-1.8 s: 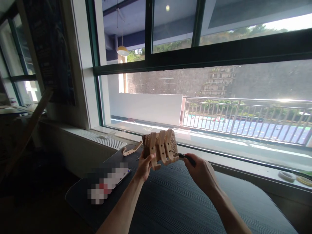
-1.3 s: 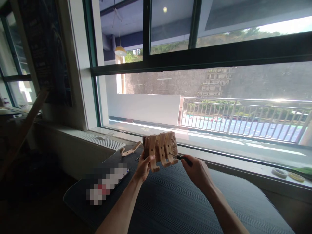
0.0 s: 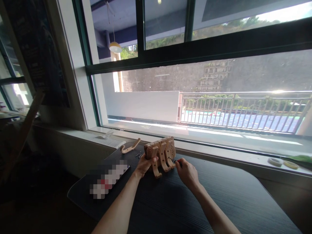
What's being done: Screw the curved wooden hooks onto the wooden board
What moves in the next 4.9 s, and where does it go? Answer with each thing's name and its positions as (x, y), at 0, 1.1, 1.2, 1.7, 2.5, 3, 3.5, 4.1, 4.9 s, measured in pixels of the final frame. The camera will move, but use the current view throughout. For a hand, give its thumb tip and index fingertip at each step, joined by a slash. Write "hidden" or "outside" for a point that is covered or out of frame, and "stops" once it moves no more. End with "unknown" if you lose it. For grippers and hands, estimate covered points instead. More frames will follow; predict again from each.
wooden board with curved hooks: (160, 153) (162, 154) (162, 154) (162, 153) (164, 155) (164, 157) stops
dark-handled screwdriver: (175, 162) (176, 163) (177, 164) (182, 165) (184, 167) (182, 169) (183, 167) (185, 169) (184, 169)
left hand: (157, 159)/(156, 153) (158, 160)/(158, 154) (159, 161)/(158, 155) (159, 160)/(158, 155) (161, 163)/(161, 157) (161, 164)/(161, 158) (160, 163)/(160, 157) (160, 165)/(160, 160) (160, 166)/(160, 160)
right hand: (177, 162)/(177, 164) (177, 165)/(175, 165) (177, 164)/(176, 165) (183, 168)/(181, 163) (188, 172)/(186, 166) (185, 168)/(184, 172) (188, 171)/(184, 167) (189, 172)/(185, 168) (189, 172)/(186, 170)

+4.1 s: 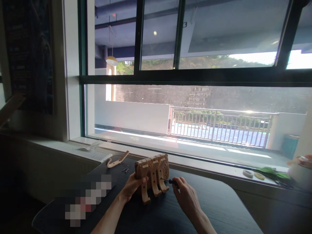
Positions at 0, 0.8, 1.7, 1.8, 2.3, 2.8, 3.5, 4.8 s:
right hand: (175, 185)/(172, 181) (175, 186)/(172, 184) (173, 184)/(172, 193) (172, 186)/(171, 191) (173, 183)/(172, 185) stops

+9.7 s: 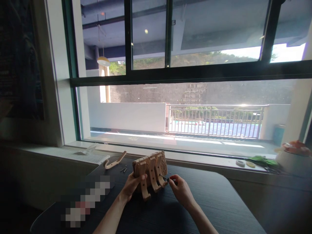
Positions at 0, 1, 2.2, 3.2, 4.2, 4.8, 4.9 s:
right hand: (170, 179)/(170, 179) (172, 181)/(167, 177) (170, 179)/(169, 186) (171, 180)/(171, 178) (170, 183)/(167, 179) (171, 182)/(171, 176) (172, 180)/(169, 176)

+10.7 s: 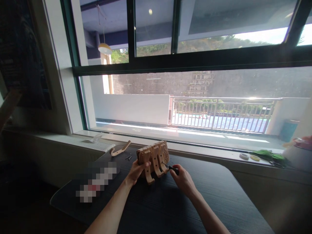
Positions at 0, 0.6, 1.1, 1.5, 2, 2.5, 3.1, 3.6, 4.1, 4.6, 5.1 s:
right hand: (172, 169)/(172, 167) (174, 165)/(172, 172) (174, 170)/(171, 166) (171, 168)/(171, 173) (172, 167)/(172, 168) (173, 171)/(171, 164) (172, 169)/(171, 168) (173, 166)/(172, 167) (176, 164)/(174, 164) (174, 166)/(171, 165) (174, 168)/(171, 166)

